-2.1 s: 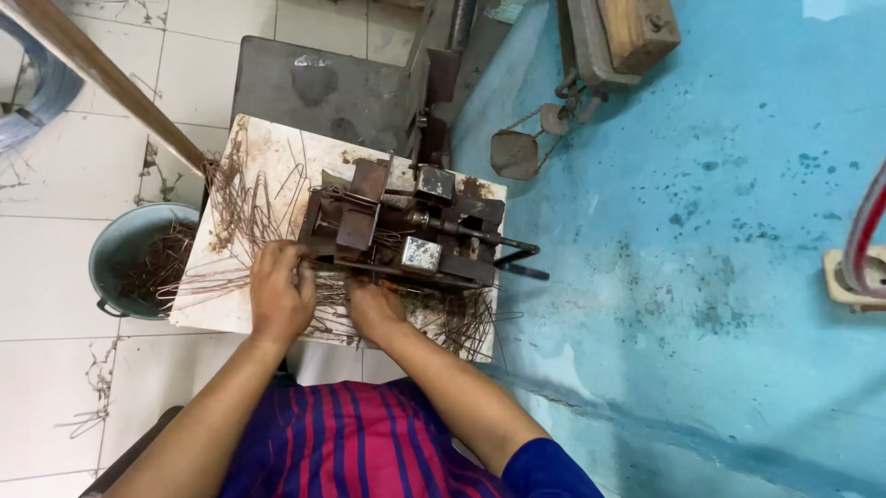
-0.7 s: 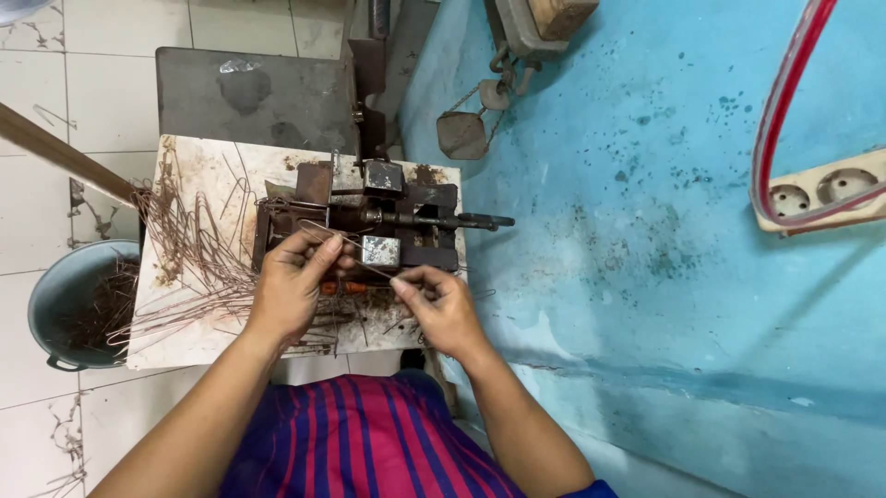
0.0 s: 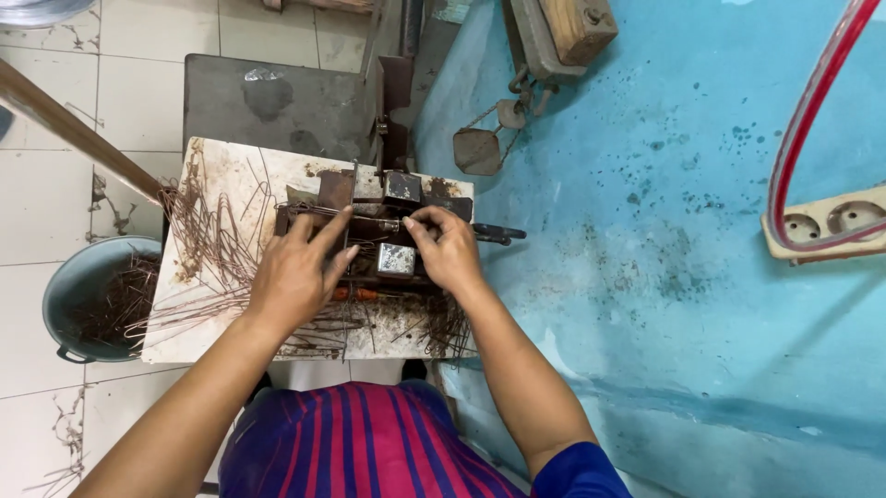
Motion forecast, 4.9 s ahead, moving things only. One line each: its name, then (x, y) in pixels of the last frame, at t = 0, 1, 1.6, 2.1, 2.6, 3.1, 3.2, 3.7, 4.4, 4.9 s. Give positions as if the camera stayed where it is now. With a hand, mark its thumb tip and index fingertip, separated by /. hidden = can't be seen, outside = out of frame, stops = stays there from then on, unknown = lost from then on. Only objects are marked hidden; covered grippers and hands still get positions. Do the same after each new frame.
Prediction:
metal crank handle: (494, 235) (492, 253) (489, 242) (483, 249) (478, 266) (536, 221) (528, 202) (481, 250) (482, 233) (507, 184)
hinged clamp lever with black handle: (408, 57) (408, 57) (408, 57) (408, 57) (408, 57) (421, 139) (425, 197) (410, 256) stops
left hand: (352, 248)/(347, 215) (349, 247)/(351, 226) (349, 247)/(355, 215) (354, 247)/(370, 189) (395, 55)/(362, 21) (475, 123)/(450, 137) (476, 187)/(450, 195) (441, 317)/(428, 310) (443, 313)/(420, 318) (442, 312)/(419, 318)
right hand: (408, 224)/(410, 224) (501, 266)/(511, 254) (475, 252)/(481, 255) (468, 283)/(474, 270) (463, 322)/(471, 289) (550, 230)/(565, 213) (546, 190)/(562, 173) (474, 296)/(471, 288) (484, 240)/(479, 245) (536, 158)/(546, 141)

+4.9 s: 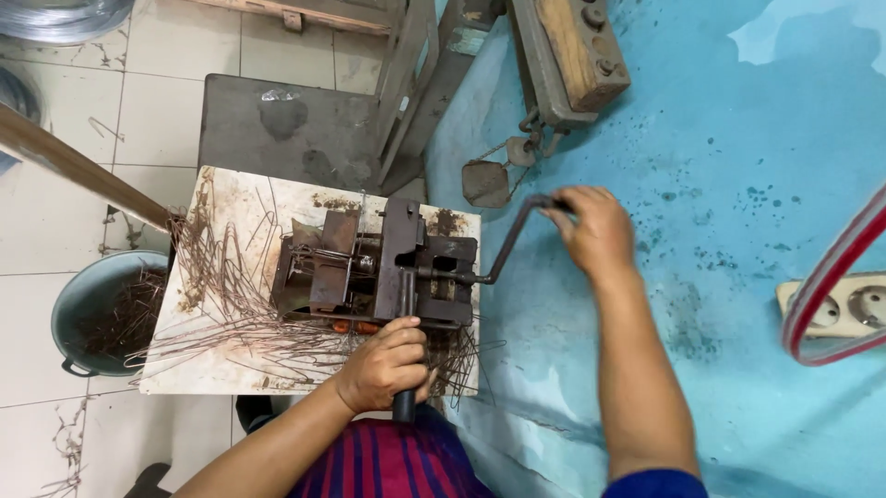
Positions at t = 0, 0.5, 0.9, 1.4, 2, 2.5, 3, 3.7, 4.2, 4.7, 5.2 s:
metal crank handle: (509, 241) (497, 331) (485, 262) (537, 288) (492, 313) (551, 386) (527, 362) (488, 314) stops
hinged clamp lever with black handle: (407, 307) (407, 307) (409, 307) (409, 310) (411, 305) (428, 199) (419, 127) (417, 110) stops
thin folded copper wire: hidden hidden hidden hidden hidden hidden hidden hidden hidden (369, 355) (377, 324)
left hand: (437, 373)/(413, 378) (434, 369)/(412, 378) (437, 369)/(413, 378) (440, 377)/(417, 379) (447, 384)/(426, 372) (484, 188)/(449, 175) (427, 157)/(414, 98) (291, 349)/(294, 340) (296, 360)/(296, 338) (371, 367)/(375, 357) (358, 315)/(368, 314)
right hand: (540, 214)/(552, 196) (513, 397)/(517, 384) (478, 243)/(478, 249) (565, 283)/(564, 266) (455, 338)/(466, 320) (499, 366)/(502, 370) (478, 355)/(494, 338) (332, 360)/(337, 349) (343, 343)/(337, 333) (372, 354)/(377, 342) (418, 347)/(415, 347)

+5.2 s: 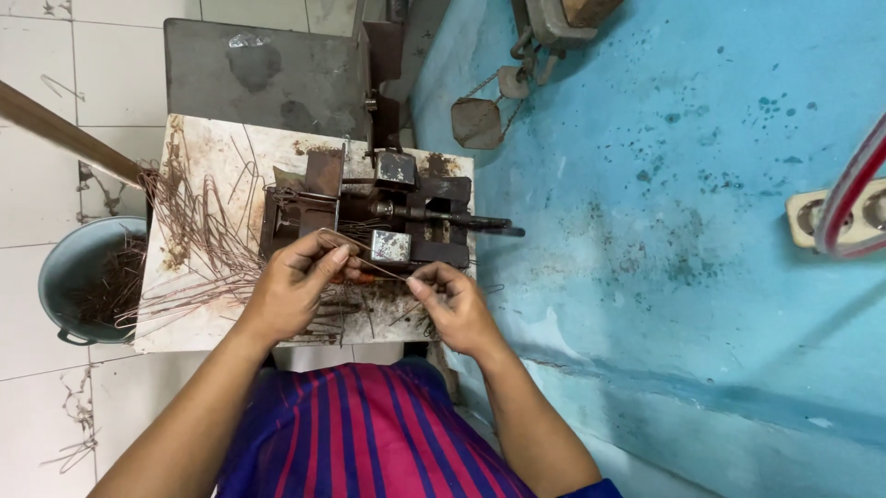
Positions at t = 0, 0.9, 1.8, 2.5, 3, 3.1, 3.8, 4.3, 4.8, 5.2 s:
metal crank handle: (490, 225) (490, 225) (497, 237) (488, 241) (483, 258) (492, 267) (507, 165) (508, 251) (484, 189) (519, 198)
hinged clamp lever with black handle: (395, 24) (395, 24) (395, 24) (395, 24) (395, 24) (395, 24) (403, 219) (403, 243) stops
thin folded copper wire: (368, 260) (355, 204) hidden hidden hidden hidden hidden hidden hidden hidden
left hand: (347, 251)/(358, 250) (352, 242)/(351, 204) (335, 231)/(347, 208) (347, 243)/(360, 174) (360, 47)/(351, 22) outside (459, 259)/(432, 264) (443, 296)/(424, 302) (440, 289)/(421, 300) (435, 290)/(415, 304)
right hand: (412, 282)/(409, 283) (393, 207)/(395, 209) (480, 253)/(480, 244) (471, 269)/(473, 241) (470, 311)/(472, 274) (480, 321)/(474, 297) (513, 132)/(518, 111) (509, 328)/(507, 317) (476, 169)/(480, 171) (556, 277)/(552, 269)

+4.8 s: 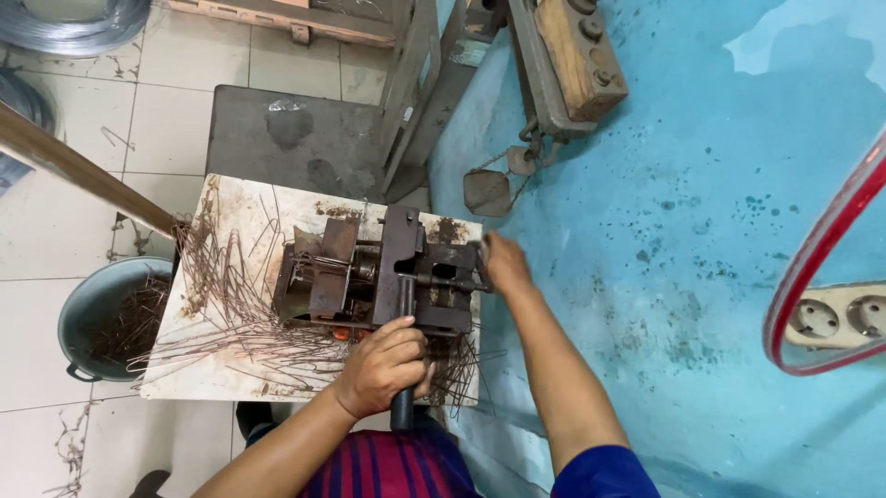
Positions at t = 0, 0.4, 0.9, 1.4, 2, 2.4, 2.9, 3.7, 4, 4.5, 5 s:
metal crank handle: (483, 270) (506, 311) (477, 309) (485, 246) (510, 335) (514, 392) (529, 408) (478, 346) stops
hinged clamp lever with black handle: (406, 311) (405, 312) (406, 311) (405, 311) (405, 315) (407, 307) (417, 144) (413, 119) stops
left hand: (435, 365)/(416, 374) (430, 365)/(410, 377) (431, 366)/(410, 379) (432, 364)/(409, 375) (433, 370)/(413, 380) (445, 357)/(416, 369) (436, 159)/(414, 124) (369, 291)/(367, 284) (278, 330)/(281, 321) (291, 369)/(291, 349) (287, 365)/(288, 348)
right hand: (480, 242)/(484, 243) (548, 359)/(546, 350) (468, 360)/(478, 356) (495, 216)/(497, 203) (542, 355)/(541, 334) (519, 402)/(524, 382) (494, 397)/(510, 396) (363, 380)/(362, 358) (328, 355)/(327, 355) stops

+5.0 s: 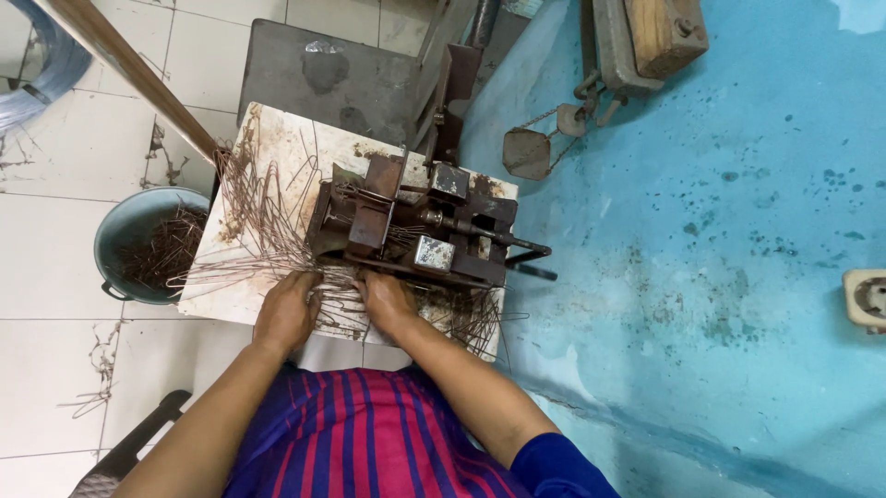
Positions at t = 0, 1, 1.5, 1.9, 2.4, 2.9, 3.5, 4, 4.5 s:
metal crank handle: (526, 256) (526, 256) (526, 256) (526, 256) (526, 256) (545, 269) (540, 220) (522, 267) (580, 314)
thin folded copper wire: hidden (413, 254) (414, 207) (407, 208) hidden hidden hidden hidden hidden
left hand: (320, 295)/(321, 278) (403, 231)/(397, 240) (377, 216)/(370, 202) (400, 249)/(402, 207) (389, 224)/(396, 219) (383, 231)/(395, 212) (391, 237)/(418, 182) (413, 196)/(419, 152) (522, 15)/outside
right hand: (359, 287)/(362, 286) (438, 288)/(437, 282) (469, 220)/(471, 221) (444, 216)/(449, 218) (383, 283)/(388, 269) (517, 281)/(526, 271) (515, 260)/(527, 209) (480, 314)/(501, 279) (544, 357)/(543, 345)

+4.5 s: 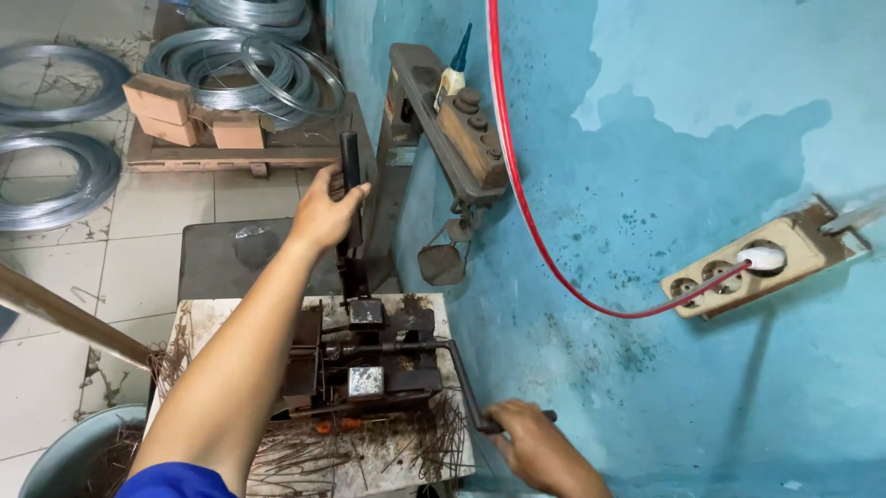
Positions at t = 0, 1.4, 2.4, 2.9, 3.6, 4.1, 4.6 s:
metal crank handle: (464, 383) (439, 299) (445, 353) (445, 289) (455, 331) (459, 373) (471, 373)
hinged clamp lever with black handle: (353, 219) (375, 374) (375, 374) (374, 371) (373, 373) (374, 353) (357, 237)
left hand: (365, 186)/(338, 167) (412, 422)/(393, 426) (412, 424)/(392, 426) (411, 421)/(392, 422) (408, 417)/(390, 424) (411, 378)/(390, 396) (377, 226)/(352, 219)
right hand: (489, 438)/(485, 426) (446, 274)/(446, 261) (455, 394)/(454, 386) (473, 264)/(473, 247) (504, 357)/(501, 336) (454, 426)/(490, 427) (462, 413)/(482, 416)

